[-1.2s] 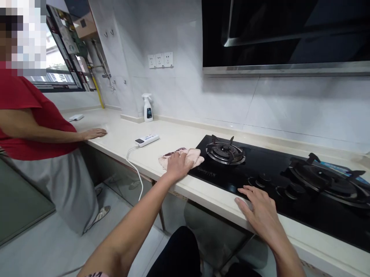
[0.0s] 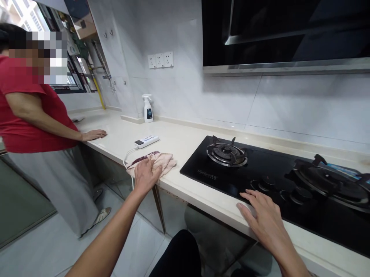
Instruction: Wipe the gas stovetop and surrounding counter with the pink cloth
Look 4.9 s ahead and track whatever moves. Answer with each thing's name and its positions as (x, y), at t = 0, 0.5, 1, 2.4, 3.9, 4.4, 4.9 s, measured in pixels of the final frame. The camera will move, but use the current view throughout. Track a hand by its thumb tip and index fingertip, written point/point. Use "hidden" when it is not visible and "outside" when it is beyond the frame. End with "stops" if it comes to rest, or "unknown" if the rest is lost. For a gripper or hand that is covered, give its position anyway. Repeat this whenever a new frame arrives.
pink cloth with purple stripe: (152, 165) (171, 177) (178, 183) (163, 173) (148, 174) (171, 188) (218, 204)
left hand: (159, 167)/(156, 161) (178, 185)/(175, 177) (185, 193)/(181, 183) (167, 174)/(164, 170) (150, 177)/(141, 174) (179, 196)/(164, 191) unknown
right hand: (241, 205)/(240, 196) (241, 205)/(239, 196) (242, 207)/(241, 198) (242, 206)/(241, 197) (241, 208)/(241, 197) (241, 208)/(240, 197) (231, 232)/(226, 220)

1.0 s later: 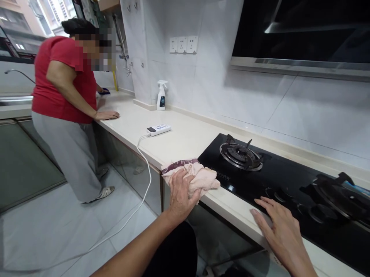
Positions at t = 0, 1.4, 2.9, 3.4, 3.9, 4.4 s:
pink cloth with purple stripe: (191, 177) (175, 165) (158, 162) (181, 180) (234, 206) (225, 205)
left hand: (197, 188)/(194, 178) (178, 166)/(175, 161) (161, 166)/(152, 162) (188, 189)/(173, 182) unknown
right hand: (256, 212)/(254, 202) (256, 212)/(254, 202) (254, 213)/(253, 202) (254, 213)/(253, 202) (246, 238)/(242, 224) (236, 209)/(235, 202)

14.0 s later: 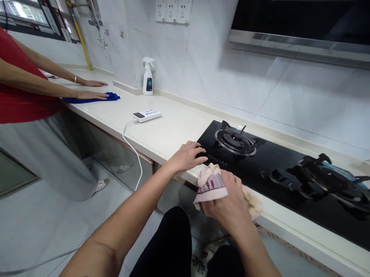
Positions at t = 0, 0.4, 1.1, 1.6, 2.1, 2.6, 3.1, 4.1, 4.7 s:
pink cloth with purple stripe: (220, 191) (224, 194) (246, 198) (262, 201) (239, 192) (302, 230) (273, 213) (220, 184) (227, 189)
right hand: (207, 189)/(207, 175) (217, 186)/(217, 175) unknown

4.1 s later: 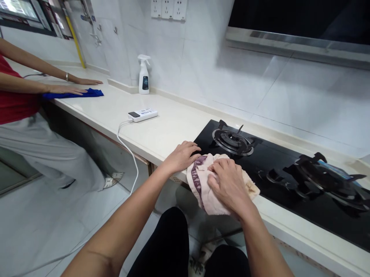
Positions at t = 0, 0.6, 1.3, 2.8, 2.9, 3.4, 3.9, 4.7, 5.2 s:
pink cloth with purple stripe: (217, 185) (224, 190) (316, 241) hidden (296, 224) (252, 201) (226, 188) (209, 183) (223, 185)
left hand: (200, 155)/(202, 152) (200, 154)/(201, 151) (200, 154)/(201, 150) (201, 155)/(201, 151) (201, 155)/(201, 151) (200, 155)/(201, 151) (200, 155)/(201, 151) (198, 152)/(201, 151) (216, 168)/(217, 159)
right hand: (211, 175)/(209, 173) (223, 186)/(218, 180) (325, 239)/(313, 231) unknown

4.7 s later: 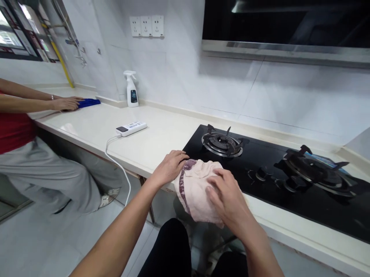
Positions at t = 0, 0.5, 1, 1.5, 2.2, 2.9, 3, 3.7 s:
pink cloth with purple stripe: (200, 191) (213, 191) (208, 188) (164, 178) (162, 169) (172, 157) (173, 153) hidden
left hand: (187, 160)/(191, 158) (204, 175)/(206, 165) (221, 204)/(222, 177) (166, 176)/(167, 169) (177, 160)/(176, 155) (184, 144)/(182, 146) (186, 141)/(184, 144) unknown
right hand: (211, 188)/(208, 183) (256, 195)/(255, 190) (255, 195)/(254, 190) (256, 197)/(253, 189) (255, 199)/(254, 190) (256, 201)/(253, 192) (256, 201)/(252, 192) (248, 208)/(246, 194)

